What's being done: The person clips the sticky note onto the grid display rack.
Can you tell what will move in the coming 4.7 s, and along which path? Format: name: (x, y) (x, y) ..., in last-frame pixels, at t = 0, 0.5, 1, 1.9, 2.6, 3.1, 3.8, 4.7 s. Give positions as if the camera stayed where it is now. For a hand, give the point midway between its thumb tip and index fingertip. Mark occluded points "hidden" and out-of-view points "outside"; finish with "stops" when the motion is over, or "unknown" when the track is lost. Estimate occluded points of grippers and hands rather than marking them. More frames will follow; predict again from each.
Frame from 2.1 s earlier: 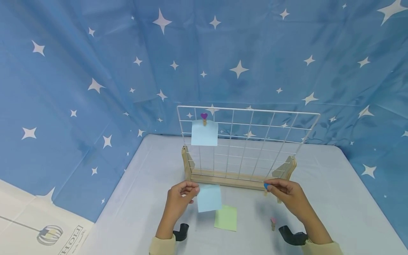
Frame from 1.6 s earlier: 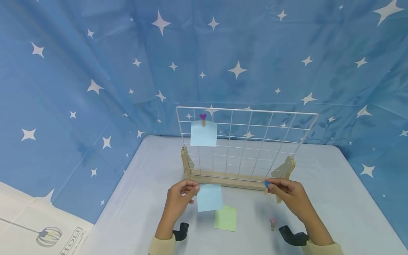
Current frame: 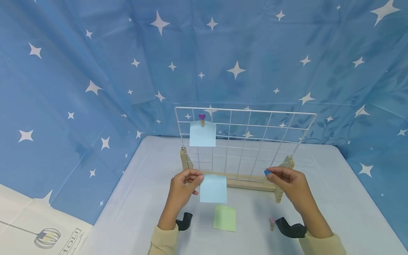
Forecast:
light blue sticky note: (214, 188) (215, 184) (217, 178) (222, 170) (226, 163) (230, 156) (234, 151) (237, 145)
blue heart clothespin: (266, 175) (264, 171) (261, 170) (258, 164) (260, 160) (259, 156) (259, 152) (257, 143)
left hand: (206, 177) (207, 173) (210, 166) (215, 157) (219, 150) (222, 144) (226, 139) (229, 133)
right hand: (271, 173) (269, 170) (266, 169) (263, 163) (265, 158) (264, 154) (265, 149) (263, 140)

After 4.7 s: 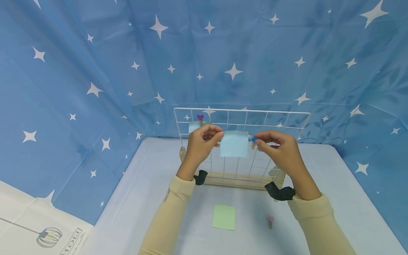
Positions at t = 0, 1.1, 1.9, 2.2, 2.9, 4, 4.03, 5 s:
light blue sticky note: (234, 144) (234, 138) stops
blue heart clothespin: (254, 142) (247, 132) (243, 123) (238, 122) stops
left hand: (227, 133) (227, 128) (228, 126) (227, 126) (227, 125) (224, 131) (224, 131) (226, 148)
right hand: (260, 139) (253, 129) (250, 120) (244, 119) (241, 119) (248, 130) (248, 131) (252, 148)

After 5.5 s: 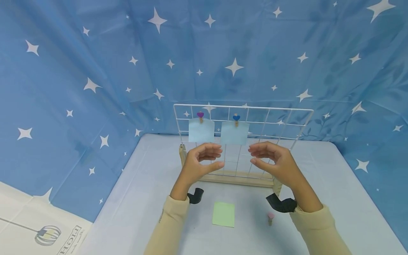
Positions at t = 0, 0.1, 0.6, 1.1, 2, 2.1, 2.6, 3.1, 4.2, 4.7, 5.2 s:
left hand: (226, 155) (225, 156) (225, 162) (224, 166) (220, 174) (220, 175) (219, 180) (218, 184) (219, 191) (220, 194) (220, 198)
right hand: (254, 156) (255, 157) (262, 162) (268, 166) (275, 177) (275, 178) (277, 184) (278, 190) (277, 196) (276, 202) (277, 209)

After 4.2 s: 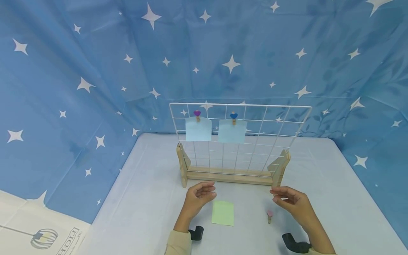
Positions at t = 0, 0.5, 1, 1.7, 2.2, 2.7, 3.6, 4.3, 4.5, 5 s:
light green sticky note: (223, 213) (223, 213) (223, 213) (223, 213) (223, 212) (222, 211) (225, 200) (227, 194) (228, 193) (231, 187)
pink heart clothespin: (270, 216) (270, 216) (270, 216) (269, 216) (269, 216) (269, 210) (273, 194) (276, 189) (277, 188) (280, 183)
left hand: (217, 190) (219, 193) (219, 197) (217, 204) (216, 203) (216, 201) (218, 191) (220, 184) (220, 182) (223, 177)
right hand: (276, 195) (275, 200) (276, 207) (272, 212) (273, 215) (273, 208) (276, 193) (279, 187) (280, 186) (282, 181)

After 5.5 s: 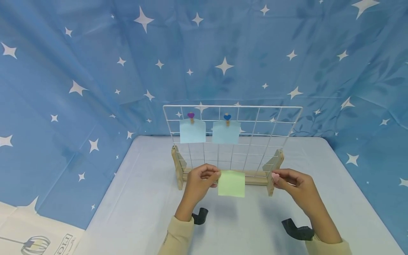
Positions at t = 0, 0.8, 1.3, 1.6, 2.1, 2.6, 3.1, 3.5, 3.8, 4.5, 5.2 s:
light green sticky note: (231, 183) (238, 177) (241, 170) (243, 168) (249, 164) (252, 160) (255, 157) (256, 154) (257, 151) (260, 146) (261, 141)
pink heart clothespin: (275, 178) (278, 171) (281, 165) (282, 163) (283, 159) (282, 156) (281, 152) (282, 148) (282, 144) (280, 135) (276, 129)
left hand: (223, 173) (229, 167) (232, 161) (236, 158) (241, 154) (245, 150) (248, 147) (249, 144) (250, 141) (253, 137) (255, 131)
right hand: (277, 177) (281, 169) (283, 163) (284, 161) (285, 157) (285, 152) (285, 149) (287, 145) (286, 141) (285, 132) (283, 125)

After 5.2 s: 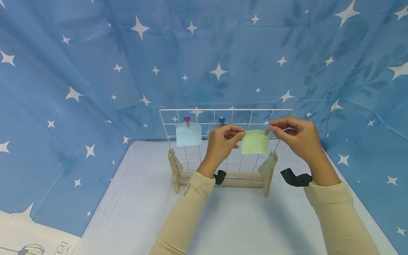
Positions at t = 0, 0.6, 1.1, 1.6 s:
pink heart clothespin: (268, 130) (268, 126) (266, 121) (261, 122)
left hand: (249, 133) (250, 128) (251, 126) (251, 125)
right hand: (275, 127) (275, 124) (274, 119) (266, 119)

